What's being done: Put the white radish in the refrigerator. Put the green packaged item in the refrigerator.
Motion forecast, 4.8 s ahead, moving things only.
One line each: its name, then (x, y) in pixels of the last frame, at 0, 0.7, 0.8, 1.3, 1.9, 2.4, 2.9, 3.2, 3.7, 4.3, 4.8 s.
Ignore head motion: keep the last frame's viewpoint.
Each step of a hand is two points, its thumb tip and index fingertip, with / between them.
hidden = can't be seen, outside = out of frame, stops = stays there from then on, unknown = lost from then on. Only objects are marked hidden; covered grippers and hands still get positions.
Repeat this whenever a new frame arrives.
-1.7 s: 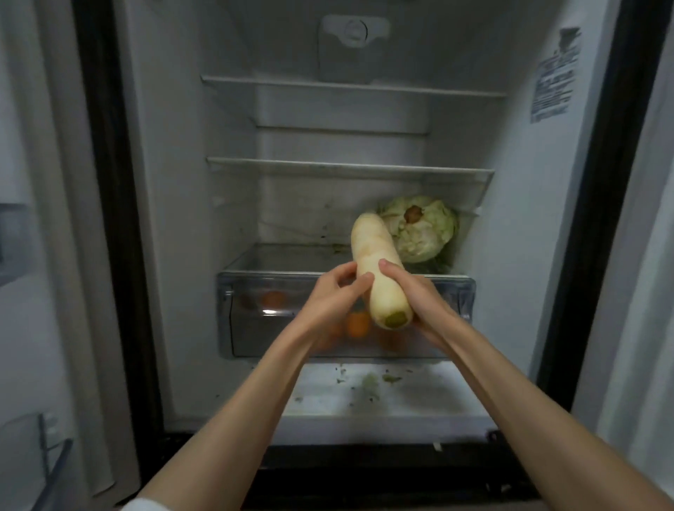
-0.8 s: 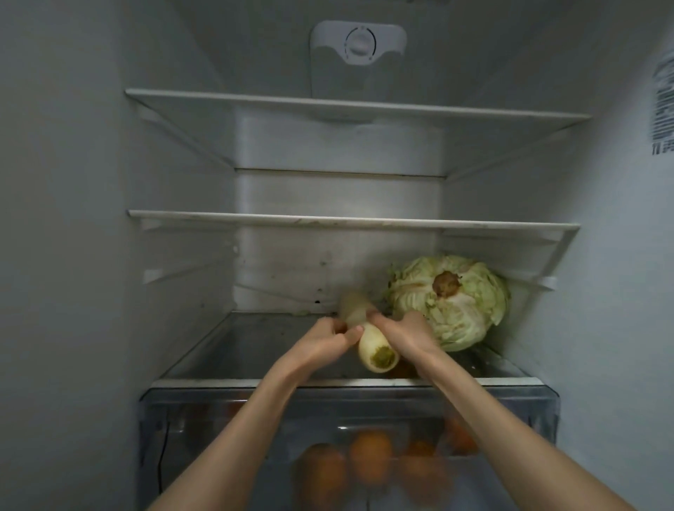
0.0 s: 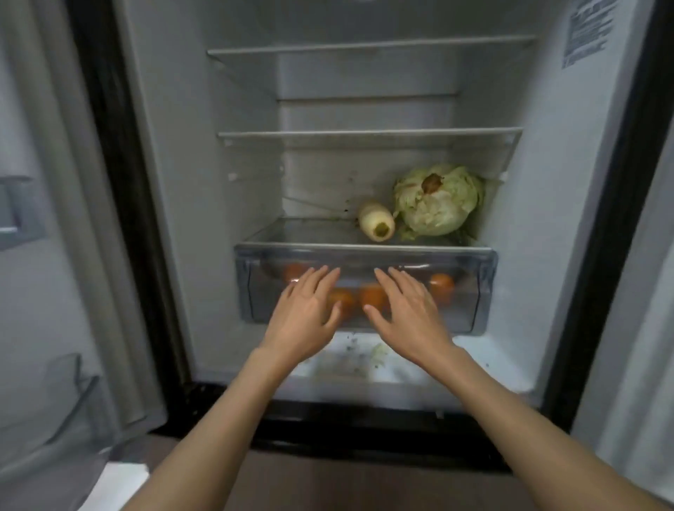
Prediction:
right hand: (365, 301)/(377, 263) outside unknown

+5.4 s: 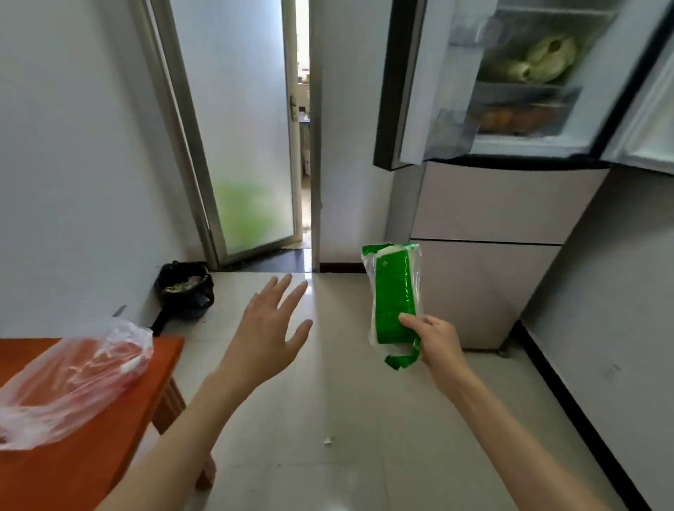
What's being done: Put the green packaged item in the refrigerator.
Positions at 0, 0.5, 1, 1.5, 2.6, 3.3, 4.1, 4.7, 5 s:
green packaged item: (393, 298) (571, 255) (578, 151) (565, 102) (486, 74) (481, 74) (492, 74) (492, 74) hidden
left hand: (310, 320)/(301, 288) (495, 255)/(480, 228) (532, 151)/(531, 127) (521, 123)/(519, 103) (485, 84)/(473, 81) (482, 85)/(472, 83) (487, 102)/(480, 89) (507, 175)/(481, 176) (496, 217)/(455, 219)
right hand: (399, 317)/(397, 326) (573, 266)/(567, 273) (584, 157)/(579, 158) (570, 107)/(566, 109) (485, 65)/(486, 69) (482, 71)/(483, 75) (495, 88)/(492, 75) (505, 175)/(494, 159) (485, 213)/(466, 198)

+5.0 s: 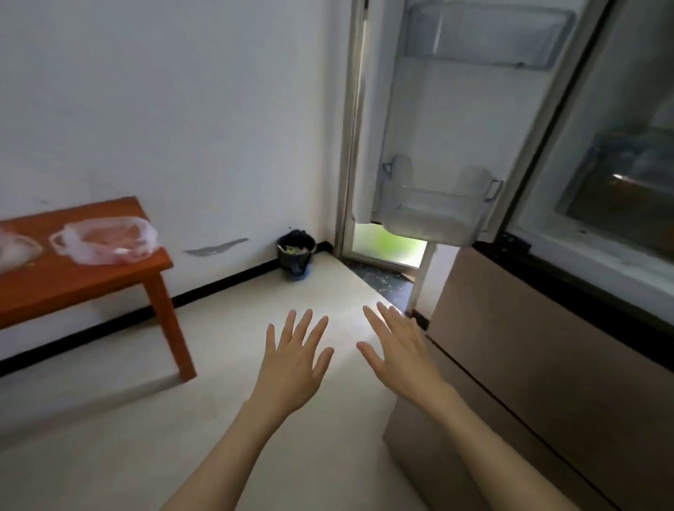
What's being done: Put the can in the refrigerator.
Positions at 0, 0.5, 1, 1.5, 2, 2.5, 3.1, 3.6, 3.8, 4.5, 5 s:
left hand: (333, 346)/(327, 313) (6, 359)/(0, 329) outside outside outside outside outside outside outside outside outside
right hand: (359, 337)/(365, 299) (47, 333)/(64, 294) outside outside outside outside outside outside outside outside outside

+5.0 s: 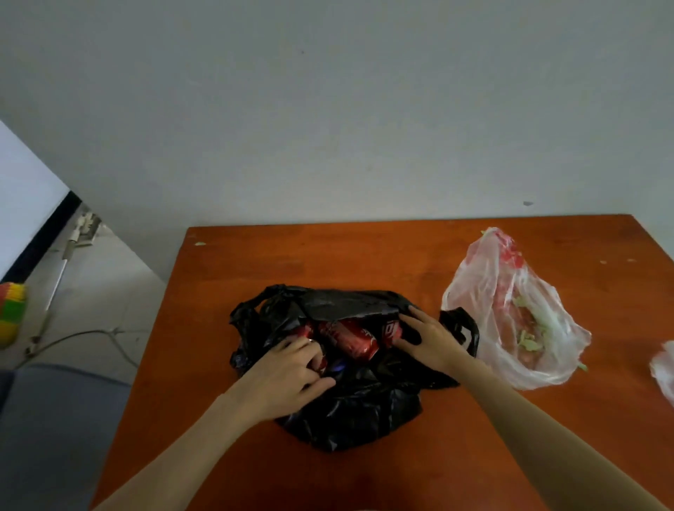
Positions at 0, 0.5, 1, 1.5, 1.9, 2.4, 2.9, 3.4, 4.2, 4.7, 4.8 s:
black plastic bag: (342, 374) (365, 364) (368, 356) (364, 373) (379, 361) (372, 353) (372, 353) (372, 353) (372, 353) hidden hidden
red cola can: (350, 337) (350, 337) (350, 337) (350, 337) (350, 337) (359, 339) (356, 340) (368, 312) outside hidden hidden
red cola can: (392, 333) (392, 333) (392, 333) (392, 333) (392, 333) (400, 331) (401, 329) (421, 315) hidden hidden hidden
left hand: (335, 379)/(311, 394) (330, 320)/(340, 278) (340, 366)/(360, 306) (344, 357)/(353, 318) (346, 310)/(361, 272) (347, 334)/(371, 319) (342, 349)/(366, 315) (368, 341)/(374, 287) outside unknown
right hand: (392, 339)/(398, 312) (394, 390)/(403, 327) (402, 362)/(402, 293) (409, 330)/(411, 310) (422, 384)/(423, 330) (387, 350)/(413, 328) (385, 349)/(412, 331) (398, 333)/(434, 302) outside unknown

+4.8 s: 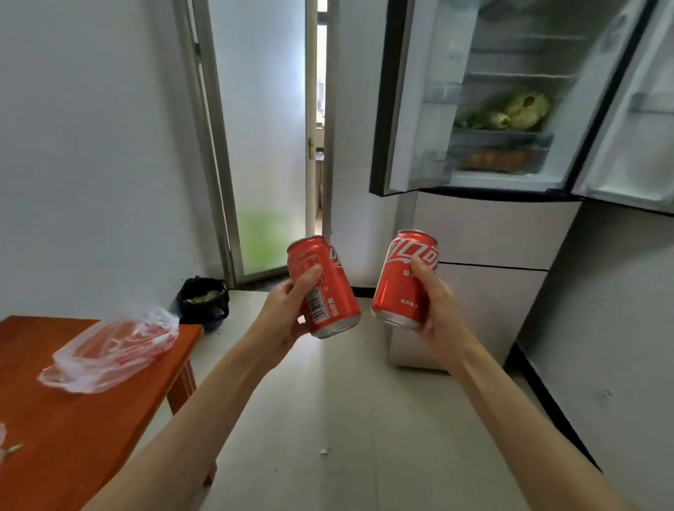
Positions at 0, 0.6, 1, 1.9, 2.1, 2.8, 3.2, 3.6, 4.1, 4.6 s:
red cola can: (323, 287) (425, 206) (455, 193) (432, 143) (426, 153) (422, 164) (423, 164) (421, 165) (421, 165) hidden
red cola can: (404, 280) (475, 216) (484, 198) (429, 144) (423, 154) (414, 178) (413, 178) (410, 176) (410, 176) hidden
left hand: (322, 271)/(330, 276) (428, 189)/(423, 196) (462, 177)/(452, 182) (442, 142)/(428, 127) (438, 149)/(422, 139) (438, 157)/(420, 155) (431, 153)/(422, 155) (442, 171)/(426, 164) (402, 250)/(374, 241) (336, 437)/(258, 445)
right hand: (406, 262)/(395, 263) (484, 189)/(476, 195) (498, 172)/(490, 178) (454, 125)/(459, 120) (445, 134)/(449, 127) (438, 156)/(440, 148) (444, 152)/(442, 146) (449, 169)/(445, 150) (405, 240)/(386, 219) (307, 389)/(266, 353)

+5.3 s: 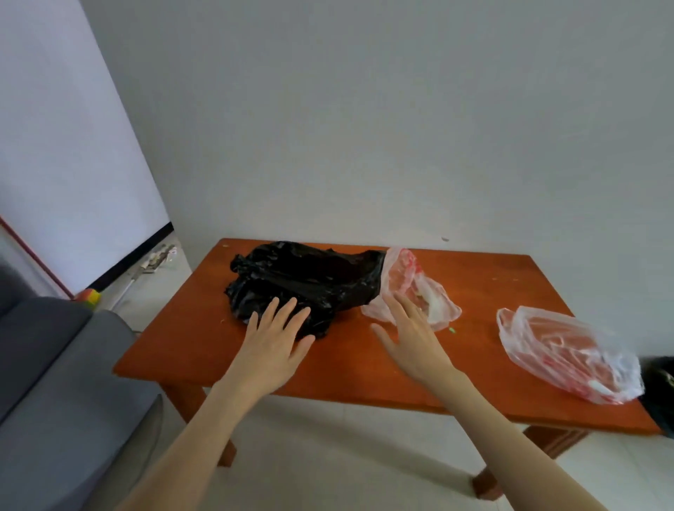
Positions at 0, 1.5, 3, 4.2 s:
red cola can: hidden (267, 287) (351, 255) hidden
blue Pepsi can: hidden (286, 305) (406, 296) hidden
left hand: (311, 333)/(308, 301) (261, 299)/(256, 285) (361, 244)/(361, 209) unknown
right hand: (371, 321)/(381, 288) (280, 303)/(296, 304) (394, 287)/(432, 278) unknown

